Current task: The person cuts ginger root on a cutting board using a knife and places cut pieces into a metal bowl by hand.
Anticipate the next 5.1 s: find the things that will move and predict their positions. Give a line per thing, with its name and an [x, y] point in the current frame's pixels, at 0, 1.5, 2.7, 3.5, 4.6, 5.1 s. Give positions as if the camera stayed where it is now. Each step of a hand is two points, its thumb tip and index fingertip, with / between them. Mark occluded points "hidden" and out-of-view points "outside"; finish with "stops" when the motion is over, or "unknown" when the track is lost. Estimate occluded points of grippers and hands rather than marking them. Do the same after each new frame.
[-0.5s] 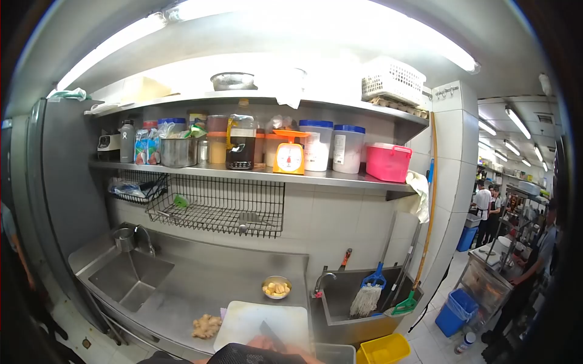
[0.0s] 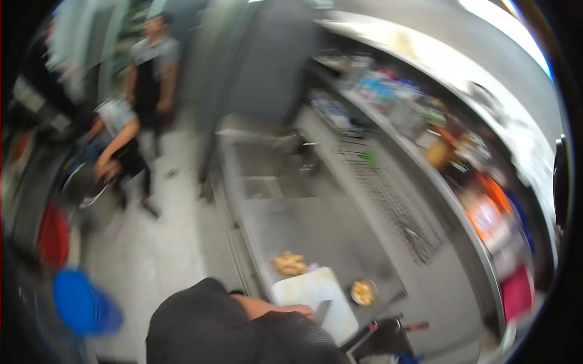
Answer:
kitchen knife: [322, 313] [324, 310] [322, 320] [312, 327] [315, 325] [325, 359]
right hand: [308, 332]/[312, 331] [309, 329]/[314, 327] [311, 341]/[313, 339] [308, 336]/[310, 332] [303, 337]/[304, 336] [316, 363]/outside

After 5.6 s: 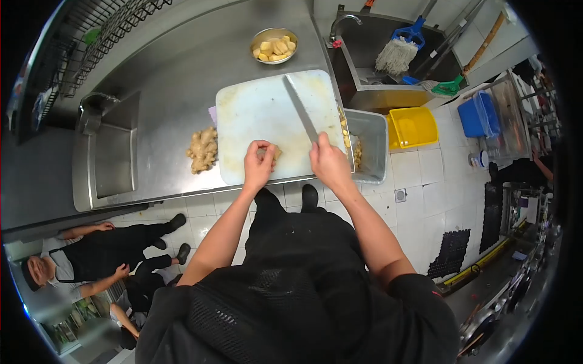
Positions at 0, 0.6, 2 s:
kitchen knife: [304, 117] [308, 112] [288, 148]
right hand: [314, 144]/[320, 140] [323, 136]/[327, 132] [305, 174]/[305, 167]

